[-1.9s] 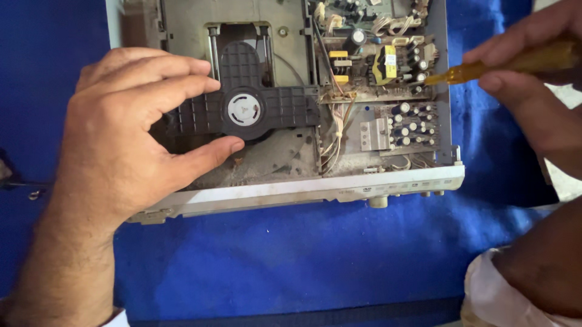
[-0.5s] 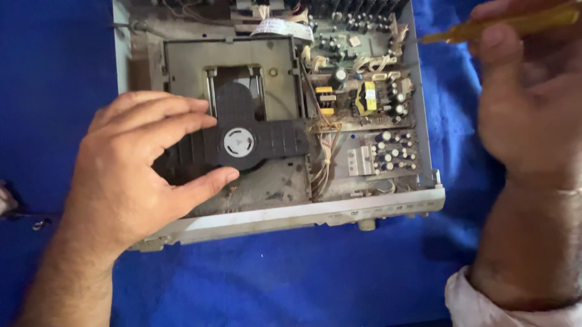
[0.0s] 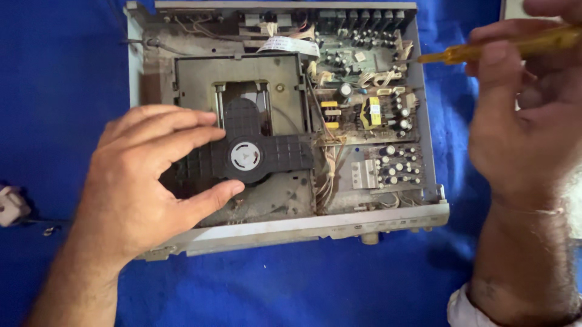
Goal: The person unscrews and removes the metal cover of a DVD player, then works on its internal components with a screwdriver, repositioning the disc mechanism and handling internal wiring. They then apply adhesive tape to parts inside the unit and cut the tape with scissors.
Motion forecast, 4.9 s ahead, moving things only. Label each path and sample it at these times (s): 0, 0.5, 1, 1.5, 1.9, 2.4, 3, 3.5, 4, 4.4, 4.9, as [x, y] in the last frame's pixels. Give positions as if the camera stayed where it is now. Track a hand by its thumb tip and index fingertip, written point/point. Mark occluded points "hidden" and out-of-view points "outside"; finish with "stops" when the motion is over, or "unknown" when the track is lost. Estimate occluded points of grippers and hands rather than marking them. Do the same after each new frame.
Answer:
yellow screwdriver: [475, 53] [489, 43] [503, 42] [518, 40] [524, 41] [544, 38] [505, 55] [502, 53] [501, 56] [497, 57] [494, 61]
white wire bundle with connector: [380, 78] [380, 78] [396, 74] stops
left hand: [235, 186]/[216, 131] [349, 98]/[337, 81] [379, 71]/[379, 61] [371, 69]/[368, 75] [371, 75]/[362, 62] [380, 73]/[366, 75] [379, 72]/[373, 77] [373, 74]/[375, 81] [375, 88]/[378, 80] [363, 71]/[368, 75] [385, 72]/[378, 73]
right hand: [500, 70]/[527, 34] [517, 57]/[539, 25] [527, 68]/[566, 21] [544, 53]/[537, 41] [552, 44]/[553, 34] [572, 48]/outside [538, 56]/[567, 26] [536, 59]/[570, 19] [534, 61]/[566, 21] [530, 56]/[559, 21] [527, 56]/[561, 27]

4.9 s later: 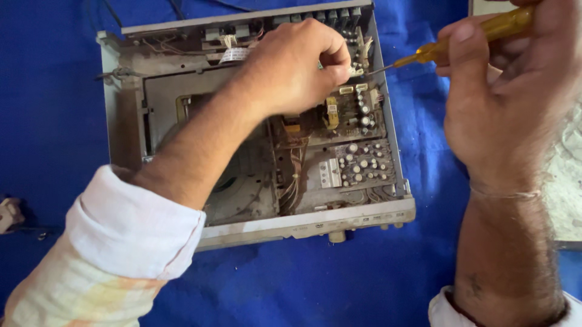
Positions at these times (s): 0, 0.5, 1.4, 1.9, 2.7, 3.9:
yellow screwdriver: [443, 50] [439, 51] [427, 52] [427, 50] [429, 49] [422, 50]
left hand: [346, 71]/[340, 73] [351, 72]/[342, 75] [350, 65]/[340, 38] [329, 63]/[352, 27] [320, 79]/[309, 74] [315, 89]/[317, 83]
right hand: [471, 42]/[502, 9] [463, 36]/[498, 6] [456, 45]/outside [455, 53]/outside [460, 50]/outside [454, 47]/[477, 1]

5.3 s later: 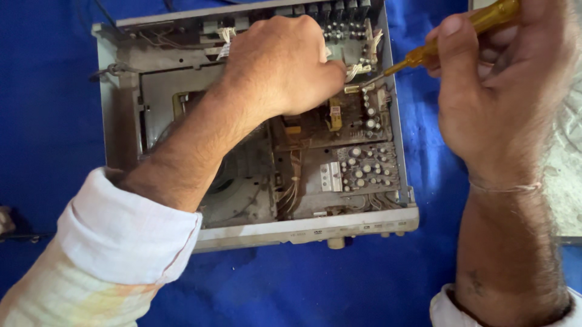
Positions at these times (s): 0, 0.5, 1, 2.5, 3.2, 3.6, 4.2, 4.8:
yellow screwdriver: [434, 50] [450, 97] [373, 92] [383, 83] [391, 78] [394, 76] [401, 71] [449, 59]
white wire bundle with connector: [356, 70] [350, 73] hidden hidden hidden hidden hidden [332, 77]
narrow grey ribbon cable: hidden [331, 86] [329, 85] [334, 77] [340, 68] [343, 63] [350, 59] [338, 76]
left hand: [328, 75]/[305, 82] [326, 83]/[320, 83] [321, 69]/[302, 82] [329, 92]/[328, 68] [331, 64]/[335, 48] [332, 65]/[340, 46] [338, 67]/[340, 56] [309, 55]/[333, 35]
right hand: [465, 46]/outside [452, 56]/[436, 23] [348, 95]/[336, 76] [344, 90]/[344, 74] [347, 80]/[344, 79] [347, 76]/[346, 72] [354, 69]/[351, 65] [398, 40]/[395, 45]

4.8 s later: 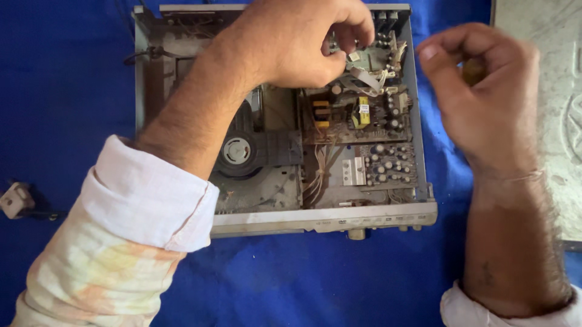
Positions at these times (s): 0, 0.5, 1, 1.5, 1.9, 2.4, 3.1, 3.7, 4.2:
yellow screwdriver: [473, 70] [424, 89] [415, 97] [421, 89] [403, 97] [406, 94] [422, 89] [413, 96] [433, 115]
narrow grey ribbon cable: [366, 78] [369, 84] [364, 89] [362, 90] [356, 81] stops
left hand: [341, 57]/[365, 40] [363, 86]/[362, 70] [353, 84]/[359, 66] [343, 27]/[339, 0] [319, 146]/[318, 110] [317, 147]/[314, 108] [278, 166]/[280, 122] [271, 165]/[267, 129] [274, 168]/[271, 131]
right hand: [428, 50]/[424, 53] [378, 88]/[386, 79] [374, 98]/[377, 84] [377, 89]/[379, 76] [369, 93]/[371, 83] [373, 95]/[376, 83] [375, 88]/[384, 83] [381, 94]/[381, 86] [370, 123]/[375, 115]

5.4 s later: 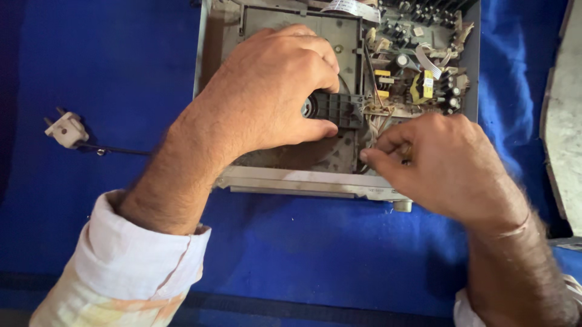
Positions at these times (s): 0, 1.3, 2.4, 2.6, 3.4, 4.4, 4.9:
yellow screwdriver: [406, 156] [418, 115] [410, 110] [419, 105] [415, 116] [439, 51] [451, 18]
left hand: [329, 131]/[328, 90] [289, 126]/[292, 84] [291, 127]/[294, 82] [289, 121]/[290, 77] [244, 52]/[231, 16] [279, 49]/[267, 15] [280, 49]/[266, 16]
right hand: [364, 153]/[382, 154] [375, 108]/[390, 98] [377, 103]/[385, 99] [379, 93]/[388, 95] [379, 104]/[387, 106] [368, 25]/[367, 6] outside/[381, 16]

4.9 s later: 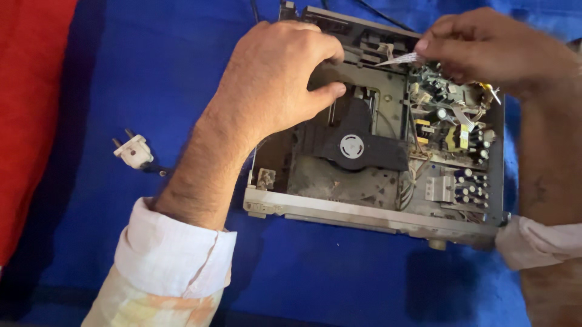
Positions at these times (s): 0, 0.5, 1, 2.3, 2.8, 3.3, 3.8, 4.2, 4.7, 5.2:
yellow screwdriver: [479, 74] [462, 46] [457, 42] [385, 58] [383, 61] [389, 59] [409, 101] [426, 135] [448, 180] [434, 181]
wide white printed ribbon cable: [403, 59] [399, 60] [399, 58] hidden hidden hidden [394, 71] stops
left hand: [339, 91]/[331, 64] [330, 88]/[322, 61] [313, 74]/[309, 58] [302, 67]/[300, 54] [302, 69]/[301, 53] [309, 56]/[311, 51] [306, 65]/[312, 56] [299, 72]/[306, 61] [291, 63]/[313, 52] [290, 66]/[310, 55]
right hand: [422, 51]/[415, 66] [416, 58]/[419, 70] [420, 55]/[421, 64] [363, 71]/[354, 59] [361, 71]/[352, 58] [366, 68]/[357, 58] [372, 89]/[375, 71] [415, 179]/[420, 166] [402, 180]/[411, 144] [386, 178]/[393, 138]

